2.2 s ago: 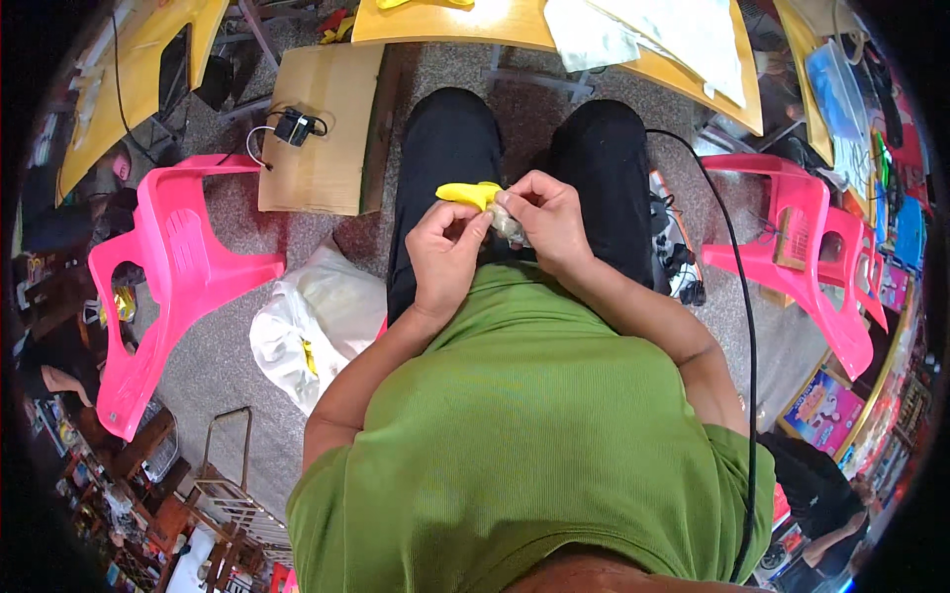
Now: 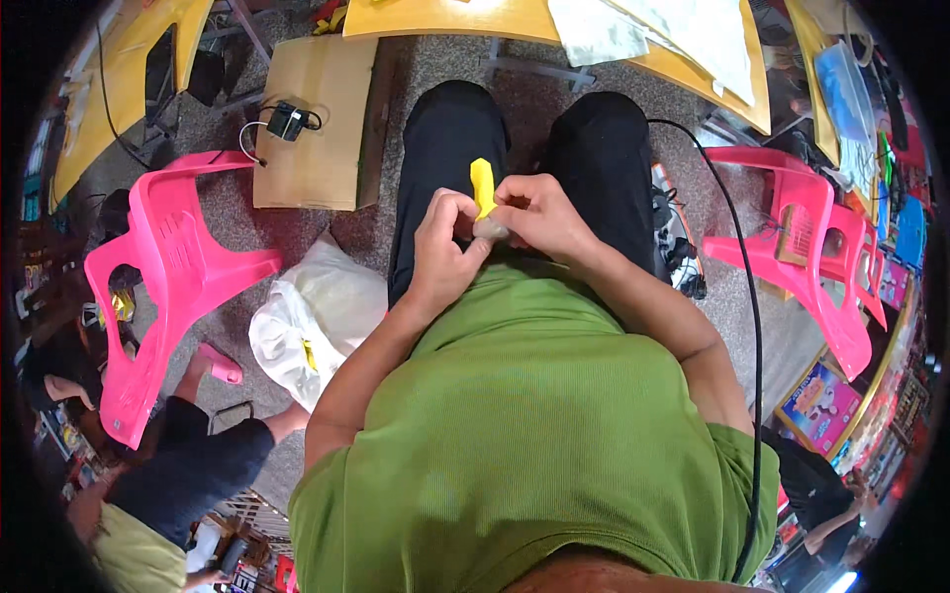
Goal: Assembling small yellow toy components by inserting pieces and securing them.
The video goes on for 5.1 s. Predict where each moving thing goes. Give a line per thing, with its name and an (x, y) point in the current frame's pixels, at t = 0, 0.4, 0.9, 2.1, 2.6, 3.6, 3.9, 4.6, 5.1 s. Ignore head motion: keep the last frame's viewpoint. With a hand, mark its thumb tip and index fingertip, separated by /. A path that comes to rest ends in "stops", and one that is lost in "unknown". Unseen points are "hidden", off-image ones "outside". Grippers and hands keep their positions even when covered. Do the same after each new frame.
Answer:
yellow fabric banana toy: (482, 193) (479, 196) (478, 203) (463, 195) (454, 189) (485, 189) (483, 182) (495, 162) (490, 179)
small gray filler pouch: (488, 227) (470, 221) (464, 219) (463, 218) (474, 211) (506, 182) (501, 171) (522, 149) (512, 164)
left hand: (490, 233)/(470, 214) (466, 220)/(455, 213) (473, 228)/(467, 208) (470, 210)/(449, 213) (459, 199)/(460, 216) (483, 185)/(483, 172) (490, 185)/(483, 161) (494, 178)/(494, 155) (502, 183)/(493, 147)
right hand: (491, 219)/(499, 221) (483, 221)/(494, 222) (478, 212)/(484, 222) (469, 215)/(482, 215) (472, 208)/(479, 196) (502, 185)/(507, 183) (500, 173)/(513, 168) (524, 180)/(529, 170) (512, 190)/(524, 183)

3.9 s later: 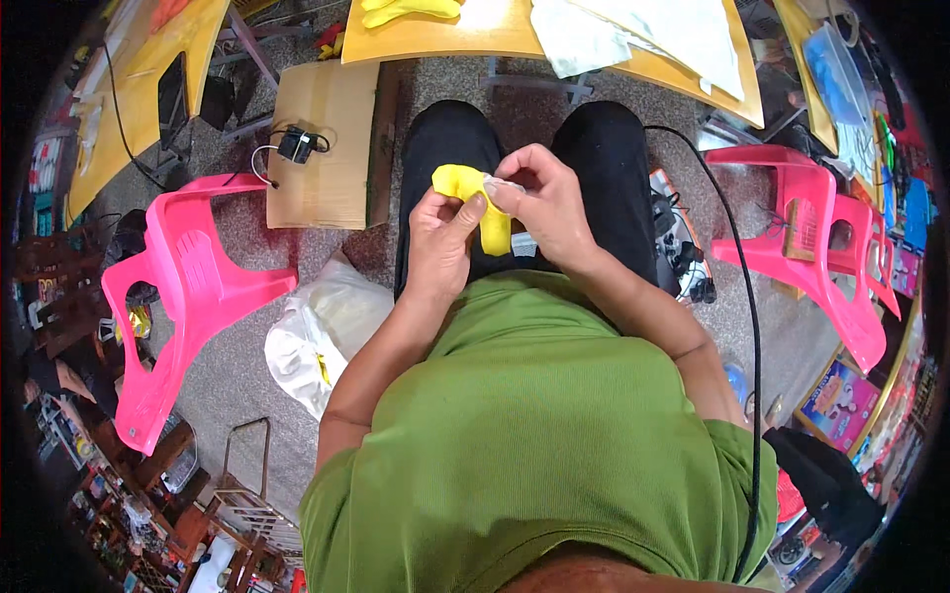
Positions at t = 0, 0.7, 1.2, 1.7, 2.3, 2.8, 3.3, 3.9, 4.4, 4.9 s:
yellow fabric banana toy: (478, 196) (487, 176) (483, 192) (480, 193) (481, 192) (470, 173) (468, 217) (479, 201) stops
small gray filler pouch: (494, 184) (512, 161) (503, 177) hidden hidden hidden (468, 209) (493, 221) (478, 214) (473, 210)
left hand: (484, 198)/(476, 176) (488, 192)/(487, 170) (495, 195)/(485, 161) (501, 194)/(483, 152) (484, 182)/(473, 153) (463, 168)/(478, 167) (433, 184)/(485, 194) (486, 212)/(485, 189) (480, 210)/(489, 198) (468, 197)/(485, 198)
right hand: (494, 186)/(505, 180) (514, 191)/(518, 181) (504, 202)/(516, 194) (504, 201)/(498, 194) (505, 189)/(507, 186) (501, 180)/(506, 164) (503, 195)/(505, 196) (496, 217)/(504, 220) (494, 209)/(500, 211) (504, 195)/(508, 196)

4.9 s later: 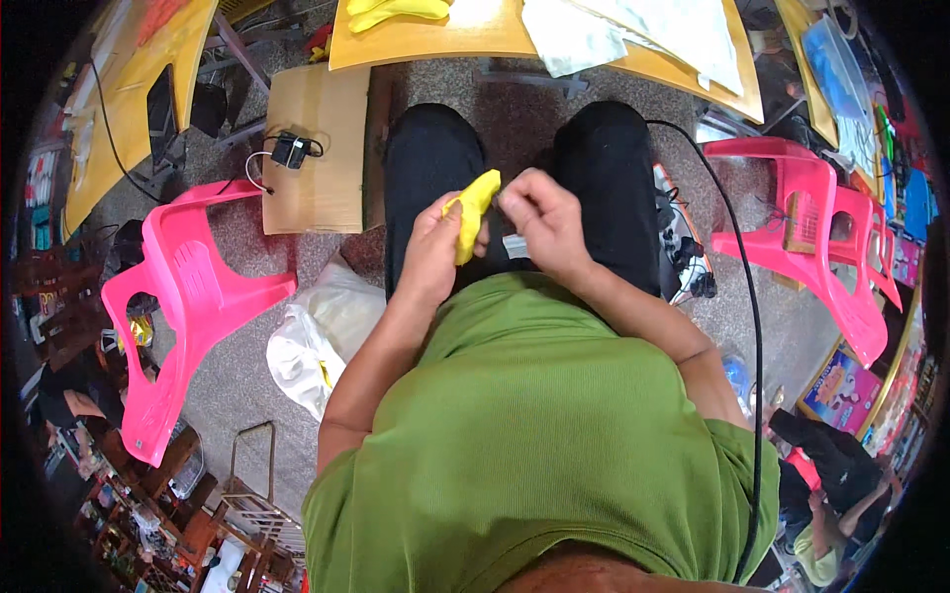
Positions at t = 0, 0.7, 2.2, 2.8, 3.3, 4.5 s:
yellow fabric banana toy: (473, 212) (474, 215) (588, 216) (527, 204) (509, 231) (546, 218)
small gray filler pouch: (470, 215) (462, 210) hidden (546, 182) hidden hidden
left hand: (464, 202)/(481, 201) (464, 221)/(468, 208) (502, 222)/(505, 177) (503, 244)/(513, 189) (491, 221)/(498, 215) (548, 222)/(552, 205)
right hand: (500, 199)/(505, 200) (494, 208)/(489, 201) (543, 230)/(543, 219) (553, 221)/(546, 227) (534, 249)/(536, 224) (564, 228)/(580, 223)

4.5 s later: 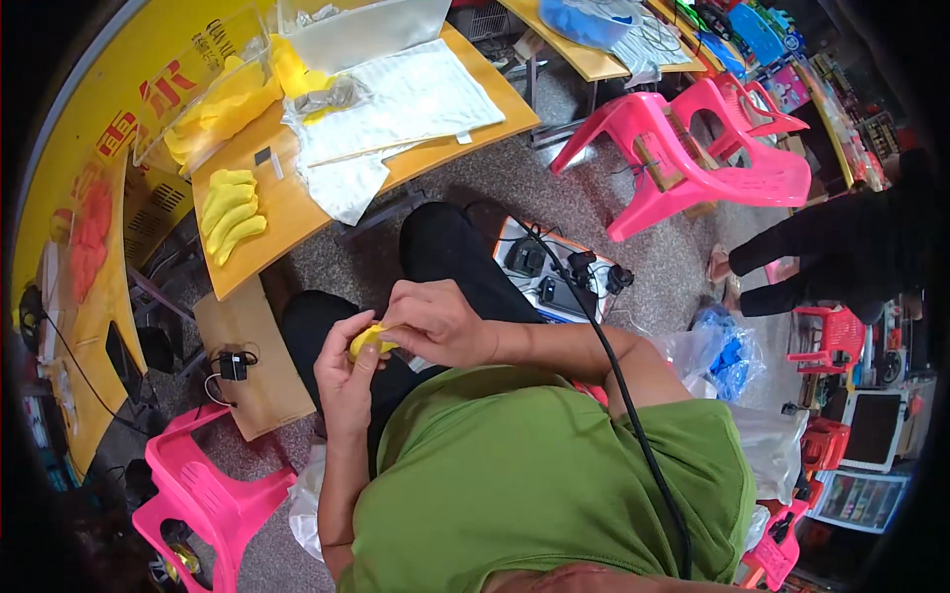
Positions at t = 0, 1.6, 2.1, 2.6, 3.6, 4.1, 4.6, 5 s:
yellow fabric banana toy: (371, 339) (375, 326) (374, 356) (383, 351) (373, 356) (362, 344) (354, 327) (257, 247)
left hand: (375, 341)/(375, 328) (422, 345)/(374, 292) (386, 333)/(355, 291) (392, 374)/(357, 329) (373, 366)/(366, 351) (357, 347)/(352, 334) (353, 323)/(340, 318) (247, 241)/(240, 240)
right hand: (386, 339)/(392, 329) (391, 341)/(384, 323) (388, 346)/(370, 341) (400, 344)/(392, 352) (401, 356)/(392, 342) (375, 335)/(376, 333) (357, 314)/(358, 312) (260, 242)/(255, 228)

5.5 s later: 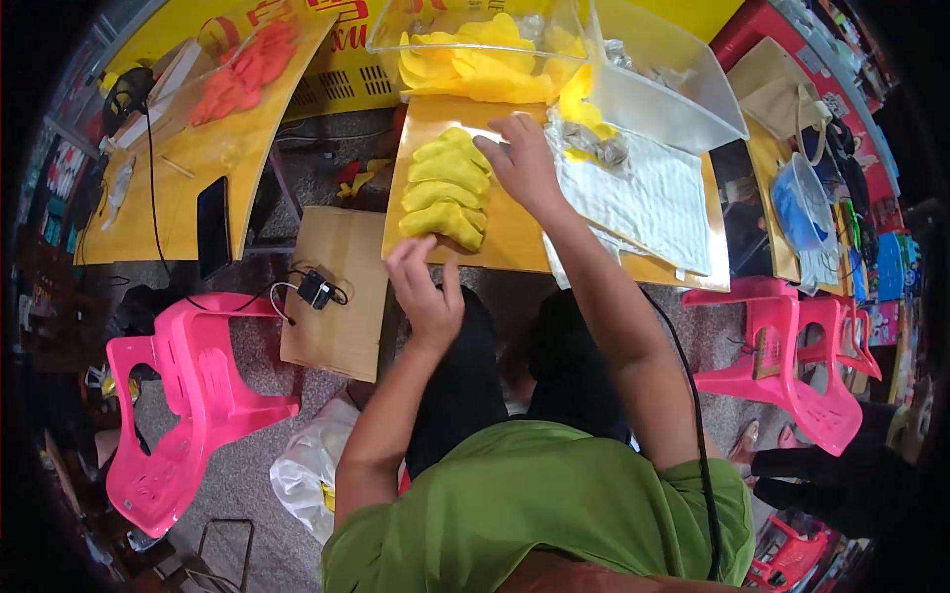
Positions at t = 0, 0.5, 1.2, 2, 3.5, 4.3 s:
bunch of stuffed yellow banana toys: (448, 181) (432, 208) (308, 468) (336, 491) hidden hidden
left hand: (450, 261)/(427, 238) (432, 204)/(436, 195) (305, 468)/(288, 448) (326, 476)/(309, 481) (514, 346)/(512, 332) (515, 344)/(507, 341)
right hand: (480, 142)/(495, 128) (424, 174)/(442, 161) (318, 454)/(311, 431) (453, 317)/(447, 302) (506, 94)/(491, 84) outside

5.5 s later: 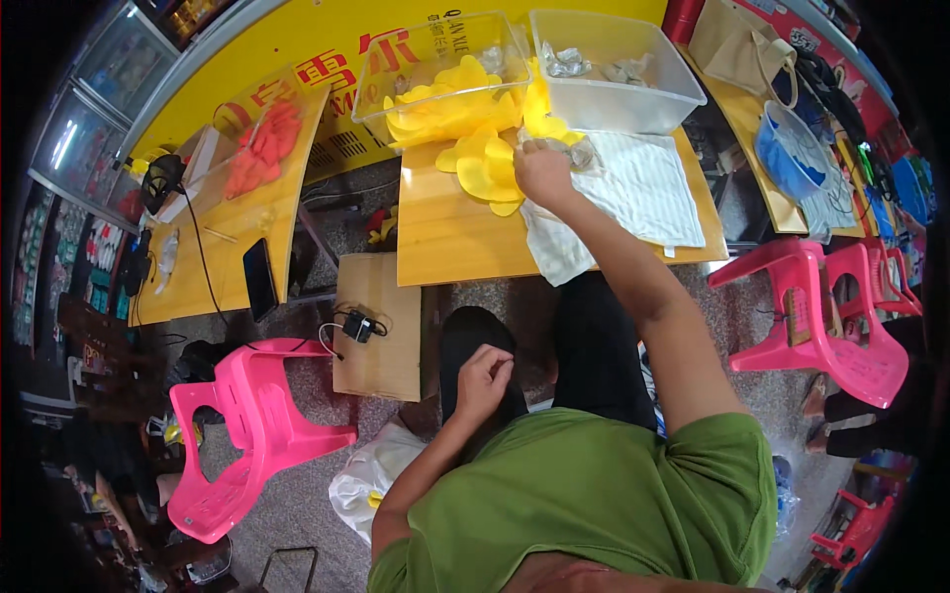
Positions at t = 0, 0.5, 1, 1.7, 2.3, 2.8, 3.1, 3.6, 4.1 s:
flat yellow fabric banana shell: hidden (476, 304) (495, 327) (501, 345) (500, 357) (507, 355) (531, 359) (527, 371) (517, 360)
left hand: (509, 361)/(507, 357) (467, 300)/(469, 285) (477, 344)/(468, 341) (500, 355)/(494, 351) (498, 351)/(496, 344) (504, 348)/(500, 339) (525, 351)/(527, 345) (513, 346)/(528, 342) (479, 354)/(485, 341)
right hand: (517, 167)/(522, 165) (520, 295)/(505, 306) (514, 335)/(518, 334) (512, 383)/(519, 380) (518, 377)/(524, 367) (525, 359)/(531, 357) (536, 337)/(542, 333) (533, 360)/(537, 353) (547, 341)/(550, 352)

